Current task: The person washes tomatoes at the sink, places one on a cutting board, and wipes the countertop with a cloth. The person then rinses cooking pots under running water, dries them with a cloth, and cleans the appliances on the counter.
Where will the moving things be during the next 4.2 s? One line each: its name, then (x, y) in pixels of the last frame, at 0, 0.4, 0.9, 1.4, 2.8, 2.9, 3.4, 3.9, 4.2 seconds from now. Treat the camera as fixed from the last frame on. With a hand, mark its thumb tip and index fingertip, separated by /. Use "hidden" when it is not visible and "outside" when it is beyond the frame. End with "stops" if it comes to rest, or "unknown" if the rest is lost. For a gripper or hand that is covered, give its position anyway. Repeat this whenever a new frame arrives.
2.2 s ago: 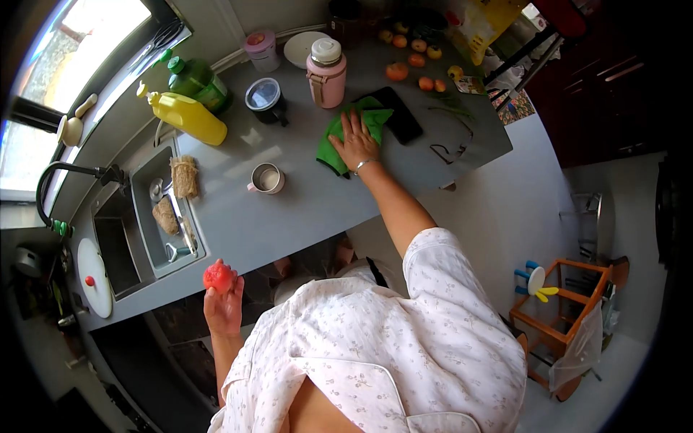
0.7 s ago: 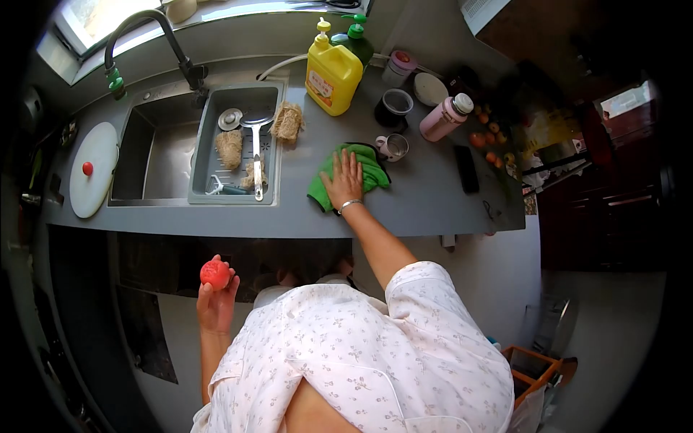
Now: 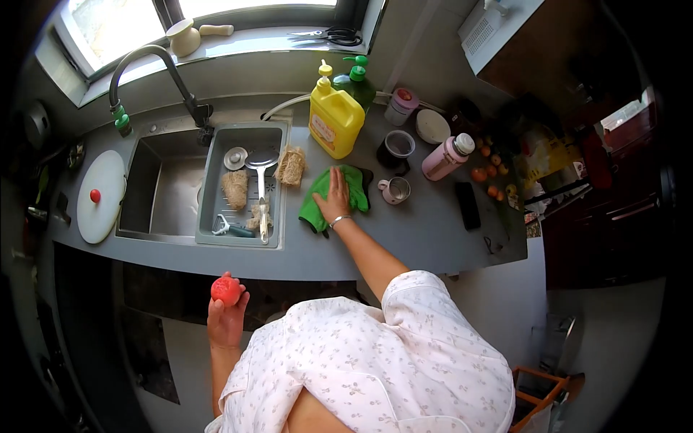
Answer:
partly eaten tomato: (225, 290) (230, 283) (189, 291) (189, 347) (76, 390) (62, 386) hidden hidden hidden
green cleaning cloth: (334, 196) (330, 165) (322, 228) (266, 263) (113, 321) (104, 324) (79, 321) (52, 299) (35, 286)
left hand: (218, 302)/(226, 275) (224, 293)/(225, 271) (176, 307)/(186, 277) (177, 357)/(189, 338) (76, 399)/(70, 381) unknown
right hand: (314, 195)/(333, 167) (315, 160)/(328, 136) (317, 256)/(308, 225) (278, 287)/(255, 277) (101, 313)/(103, 311) (91, 317)/(94, 315) (71, 314)/(74, 313) (44, 289)/(46, 289) (31, 282)/(32, 280)

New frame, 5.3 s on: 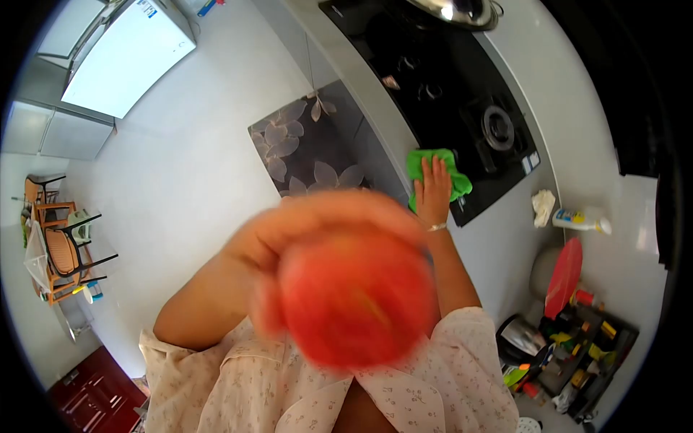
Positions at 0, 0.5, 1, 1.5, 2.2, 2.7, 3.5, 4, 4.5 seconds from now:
partly eaten tomato: (355, 297) (162, 150) (153, 85) (154, 29) outside outside outside outside hidden
green cleaning cloth: (436, 179) (381, 124) (317, 35) outside outside outside outside stops
left hand: (253, 318)/(408, 214) (138, 151)/(167, 134) (134, 87)/(159, 76) (137, 31)/(158, 27) outside outside outside outside unknown
right hand: (420, 180)/(427, 159) (369, 137)/(372, 111) (305, 44)/(310, 25) (278, 9)/outside outside outside outside outside outside

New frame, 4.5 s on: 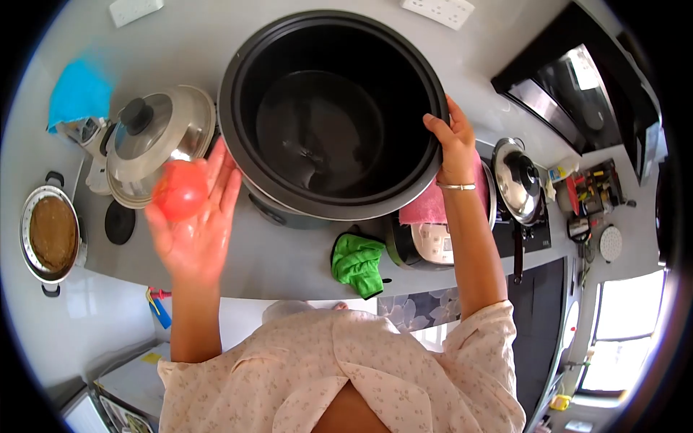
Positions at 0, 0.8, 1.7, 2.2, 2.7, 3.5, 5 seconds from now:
partly eaten tomato: (181, 189) (503, 362) (563, 348) (574, 344) (578, 347) (585, 331) (577, 358)
black inner cooker pot: (332, 116) (519, 368) (525, 388) (556, 375) (558, 382) (575, 376) (573, 371)
left hand: (130, 205)/(191, 153) (505, 366)/(508, 351) unknown
right hand: (428, 116)/(436, 94) (528, 396)/(540, 382) (525, 415)/(526, 415) (547, 398)/(547, 399) (561, 397)/(562, 398) (579, 381)/(583, 380) (572, 383)/(572, 384)

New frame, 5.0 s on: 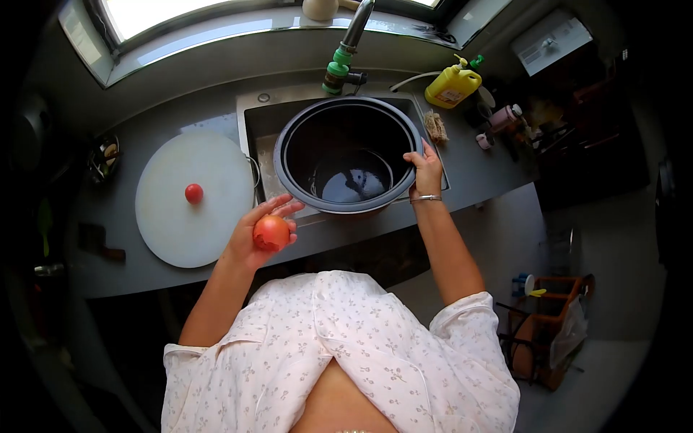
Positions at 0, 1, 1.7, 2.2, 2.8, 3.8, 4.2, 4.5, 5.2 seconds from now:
partly eaten tomato: (271, 233) (321, 183) (324, 186) (328, 195) (319, 201) (323, 211) (320, 207) (320, 210) (333, 209)
black inner cooker pot: (349, 155) (344, 128) (345, 135) (344, 142) (339, 148) (341, 152) (333, 152) (337, 153) (350, 150)
flat tan loofah scrubber: (435, 127) (435, 127) (409, 119) (380, 112) hidden (318, 160) (320, 167) (322, 173) (327, 192)
left hand: (272, 200)/(293, 197) (315, 157)/(316, 158) (318, 161)/(318, 160) (325, 171)/(325, 169) (314, 179)/(314, 176) (321, 187)/(319, 182) (314, 182)/(314, 181) (318, 188)/(317, 184) (334, 186)/(331, 182)
right hand: (405, 155)/(411, 133) (358, 78)/(362, 78) (422, 123)/(428, 110) (390, 126)/(382, 114) (343, 213)/(330, 217) (314, 159)/(314, 157) (342, 207)/(334, 218) (302, 178)/(299, 181) (337, 204)/(319, 209)

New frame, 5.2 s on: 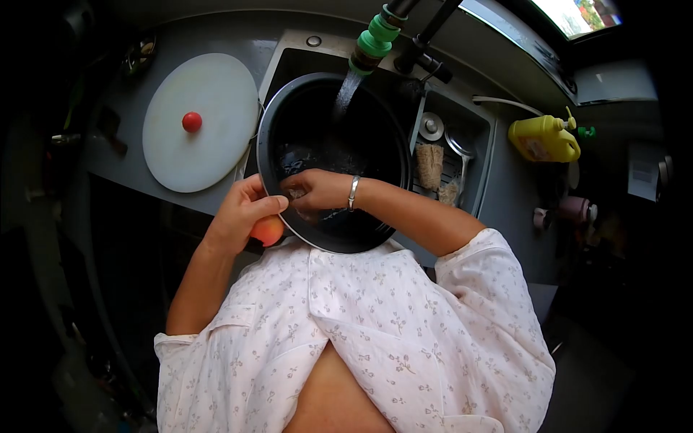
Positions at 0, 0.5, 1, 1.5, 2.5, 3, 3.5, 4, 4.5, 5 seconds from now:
flat tan loofah scrubber: (296, 194) (306, 206) (314, 217) hidden hidden (308, 211) (325, 86) (278, 152) (354, 151) (445, 161)
left hand: (283, 203)/(288, 194) (288, 213)/(293, 202) (282, 204)/(287, 194) (282, 204)/(286, 196) (279, 202)/(284, 193) (282, 199)/(286, 191) (281, 197)/(284, 188) (286, 195)/(290, 186) (279, 193)/(284, 187) (287, 184)/(289, 180)
right hand: (297, 214)/(282, 206) (352, 156)/(351, 151) (326, 222)/(313, 219) (311, 137)/(296, 133) (316, 135)/(304, 132) (322, 218)/(305, 202) (336, 99)/(329, 87) (282, 160)/(269, 150) (371, 144)/(369, 137) (441, 170)/(445, 160)

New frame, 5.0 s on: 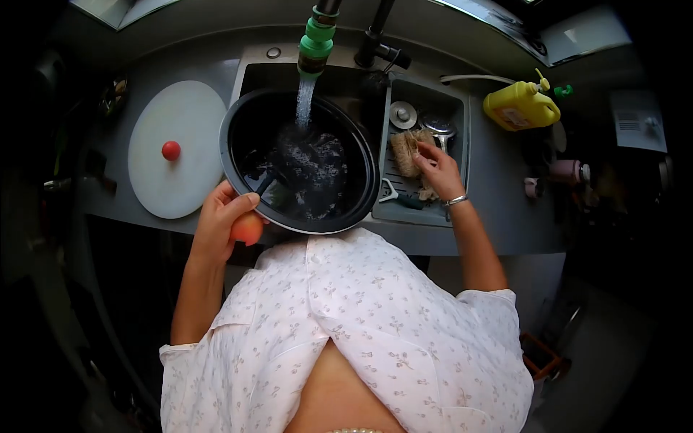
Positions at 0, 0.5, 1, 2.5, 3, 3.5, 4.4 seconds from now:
partly eaten tomato: (247, 228) (240, 239) (220, 211) (223, 243) (237, 217) (237, 216) (274, 237)
black inner cooker pot: (300, 161) (282, 131) (281, 140) (281, 120) (292, 147) (286, 152) (276, 144)
black faucet handle: (400, 60) (400, 60) (400, 60) (400, 60) (400, 60) (401, 56) (425, 70)
left hand: (254, 195)/(257, 191) (249, 213)/(251, 212) (218, 168)/(237, 171) (230, 206)/(232, 203) (237, 176)/(241, 180) (238, 172)/(243, 176) (306, 187)/(302, 190)
right hand: (414, 156)/(419, 146) (357, 140)/(359, 114) (346, 157)/(349, 154) (351, 142)/(359, 117) (363, 150)/(364, 152) (385, 70)/(406, 54) (319, 199)/(318, 189)

